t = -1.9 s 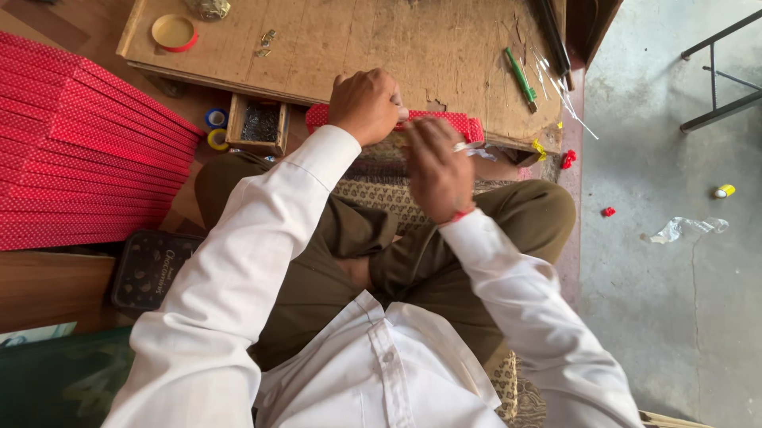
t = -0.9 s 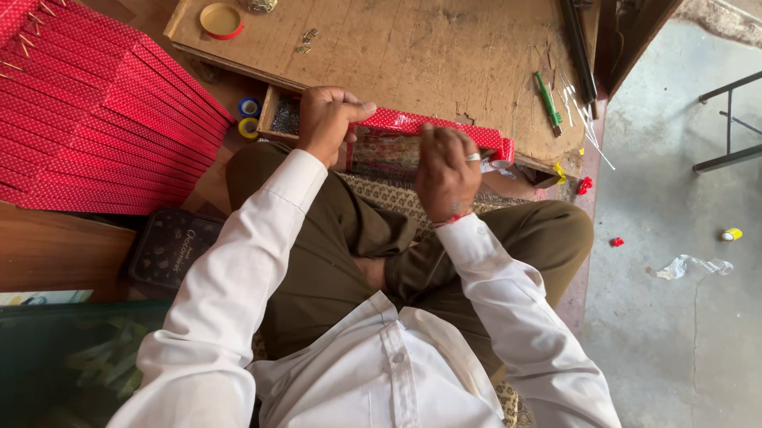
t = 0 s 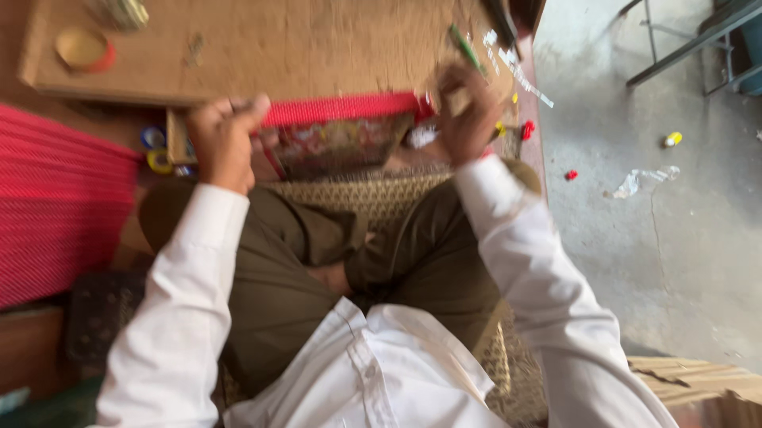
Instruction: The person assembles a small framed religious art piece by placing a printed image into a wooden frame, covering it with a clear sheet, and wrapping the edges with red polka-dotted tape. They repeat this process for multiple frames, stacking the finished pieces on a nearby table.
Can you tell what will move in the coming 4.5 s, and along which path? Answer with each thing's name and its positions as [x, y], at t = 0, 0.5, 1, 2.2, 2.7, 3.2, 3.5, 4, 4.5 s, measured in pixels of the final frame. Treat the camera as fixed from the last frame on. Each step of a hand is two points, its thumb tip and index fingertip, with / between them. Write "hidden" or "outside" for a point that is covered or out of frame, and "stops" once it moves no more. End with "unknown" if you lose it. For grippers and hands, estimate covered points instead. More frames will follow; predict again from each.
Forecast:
framed goddess picture with red edging: [336, 137] [330, 127] [341, 144] [335, 156] [331, 168] [340, 136] [339, 132] [334, 129] [319, 129]
red polka-dot tape roll: [424, 107] [419, 90] hidden [429, 139] [431, 152] [424, 112] [424, 107] [421, 102] [421, 101]
thin clear plastic strip: hidden hidden hidden [334, 89] [339, 138] hidden hidden hidden hidden
left hand: [261, 98]/[260, 106] [257, 96]/[258, 108] [272, 129]/[273, 143] [282, 146]/[285, 158] [284, 158]/[288, 171] [270, 116]/[272, 129] [264, 109]/[265, 123] [262, 101]/[263, 115] [272, 114]/[252, 101]
right hand: [438, 85]/[440, 73] [445, 98]/[466, 91] [415, 130]/[415, 98] [370, 158]/[362, 151] [357, 147]/[355, 126] [458, 66]/[471, 47] [451, 96]/[468, 84] [454, 87]/[457, 77] [358, 125]/[352, 107]

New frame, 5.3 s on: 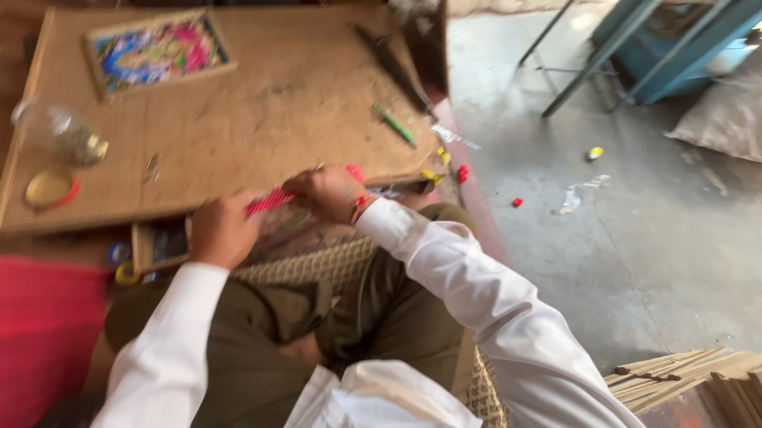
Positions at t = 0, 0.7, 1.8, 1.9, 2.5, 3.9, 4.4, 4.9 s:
framed goddess picture with red edging: [286, 216] [285, 209] [301, 194] [302, 195] [276, 220] [286, 219] [272, 222] [245, 146]
left hand: [264, 210]/[263, 192] [248, 216]/[225, 196] [269, 203]/[272, 173] [268, 202]/[273, 173] [273, 183]/[268, 172] [273, 209]/[277, 189] [224, 229]/[212, 217] [163, 121]/[127, 102]
right hand: [295, 204]/[286, 190] [331, 176]/[324, 167] [267, 267]/[280, 239] [270, 268]/[284, 241] [288, 205]/[288, 179] [289, 206]/[286, 194] [326, 190]/[320, 178] [343, 132]/[334, 120]

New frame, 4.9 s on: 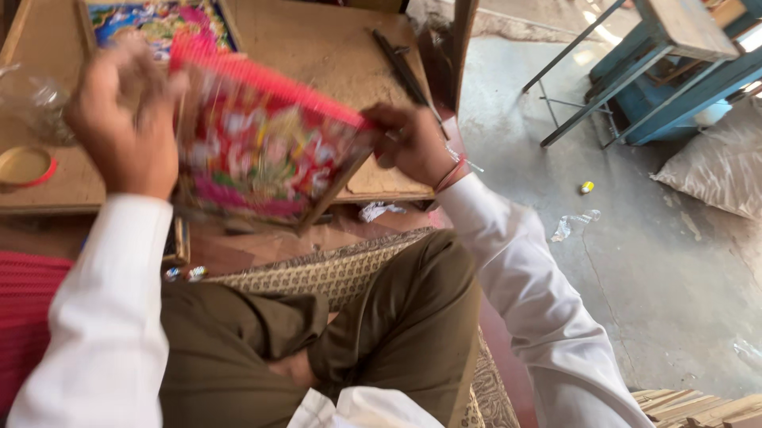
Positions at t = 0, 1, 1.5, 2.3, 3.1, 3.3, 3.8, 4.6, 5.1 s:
framed goddess picture with red edging: [264, 145] [273, 177] [273, 184] [278, 189] [277, 195] [275, 196] [275, 198] [273, 199] [287, 192]
red polka-dot tape roll: hidden [349, 240] [348, 239] [178, 259] [175, 250] [175, 249] [175, 249] [171, 249] [200, 257]
left hand: [179, 107]/[142, 82] [189, 203]/[183, 219] [346, 254]/[345, 248] [206, 256]/[171, 257] [194, 241]/[186, 236] [192, 238]/[184, 237] [191, 236]/[185, 238] [192, 236]/[187, 237] [215, 243]/[209, 245]
right hand: [369, 142]/[360, 129] [361, 193]/[349, 204] [349, 205]/[342, 210] [353, 206]/[348, 211] [353, 227]/[355, 224] [352, 226]/[356, 224] [350, 227]/[353, 225] [349, 226]/[353, 222] [365, 202]/[371, 202]

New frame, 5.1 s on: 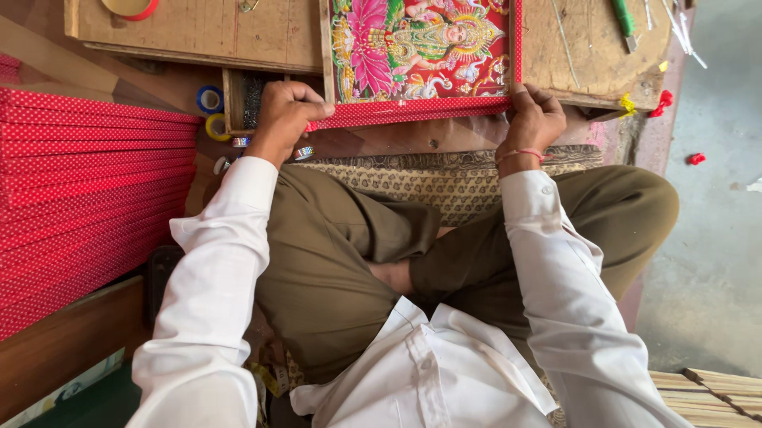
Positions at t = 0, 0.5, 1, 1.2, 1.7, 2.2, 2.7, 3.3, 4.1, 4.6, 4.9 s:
framed goddess picture with red edging: [421, 50] [424, 40] [431, 39] [446, 27] [385, 111] [419, 125] [453, 120] [446, 117] [442, 113] [439, 122] [432, 116]
red polka-dot tape roll: [313, 120] [316, 122] [325, 134] [387, 160] [453, 151] [530, 140] [620, 128] [610, 127] [596, 127] [556, 112] [556, 110]
left hand: [330, 106]/[324, 107] [333, 107]/[332, 107] [347, 112]/[343, 114] [351, 102]/[327, 86] [403, 116]/[407, 111] [416, 112]/[421, 93] [436, 106]/[420, 110] [437, 90]/[416, 106] [446, 82]/[420, 87] [444, 79]/[420, 81] [448, 78]/[419, 74]
right hand: [519, 81]/[526, 82] [345, 97]/[377, 88] [412, 83]/[422, 75] [445, 92]/[452, 77] [475, 108]/[466, 98] [458, 119]/[454, 104] [502, 106]/[512, 95] [500, 93]/[512, 86] [508, 78]/[514, 77] [475, 142]/[472, 100] [468, 136]/[471, 97]

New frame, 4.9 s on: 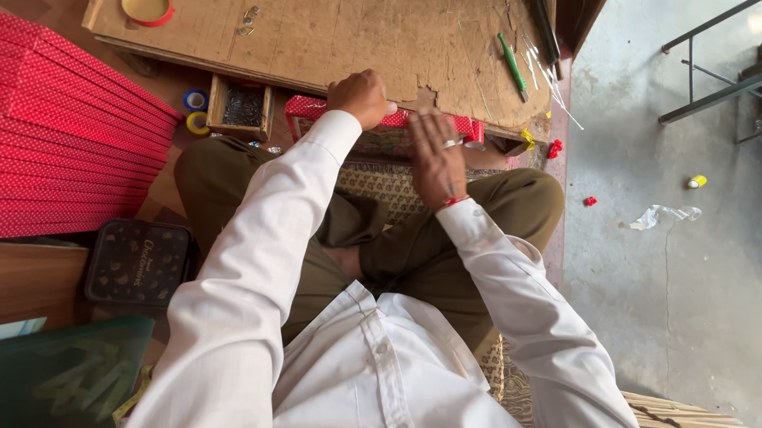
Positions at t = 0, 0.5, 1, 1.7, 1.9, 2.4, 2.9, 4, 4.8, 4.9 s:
framed goddess picture with red edging: [387, 131] [369, 129] [364, 131] [382, 130] [385, 134] [375, 128] [367, 134] [357, 139] [373, 136] [376, 133]
left hand: [399, 105]/[378, 102] [316, 63]/[307, 71] [303, 91]/[298, 99] [307, 89]/[300, 96] [306, 93]/[299, 89] [327, 114]/[328, 92] [401, 121]/[418, 104] [460, 137]/[461, 124] [308, 119]/[301, 105] [303, 117]/[294, 101]
right hand: [414, 147]/[415, 113] [391, 149]/[390, 113] [394, 150]/[391, 112] [348, 131]/[337, 107] [341, 120]/[339, 100] [351, 126]/[351, 101] [429, 132]/[428, 115] [474, 116]/[462, 119] [467, 109]/[480, 102] [454, 110]/[468, 95]

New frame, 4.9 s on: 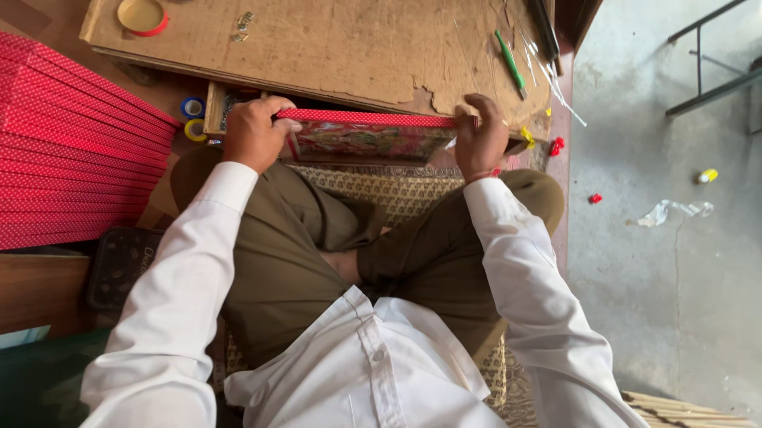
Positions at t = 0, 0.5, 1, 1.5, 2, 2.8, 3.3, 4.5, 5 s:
framed goddess picture with red edging: [371, 136] [372, 75] [367, 75] [370, 70] [368, 69] [367, 86] [367, 92] [368, 93] [377, 90]
red polka-dot tape roll: hidden hidden [420, 166] [412, 157] [409, 155] [287, 134] [291, 134] [292, 131] [315, 147]
left hand: [298, 121]/[288, 106] [286, 79]/[276, 86] [320, 118]/[324, 120] [364, 145]/[353, 150] [400, 169]/[404, 158] [309, 138]/[288, 128] [311, 130]/[304, 123] [311, 124]/[304, 127] [326, 137]/[323, 140]
right hand: [450, 110]/[464, 94] [432, 78]/[436, 65] [425, 121]/[415, 126] [422, 126]/[414, 133] [416, 122]/[412, 127] [427, 124]/[418, 130] [416, 146]/[420, 135] [421, 137]/[425, 133] [387, 122]/[433, 131]

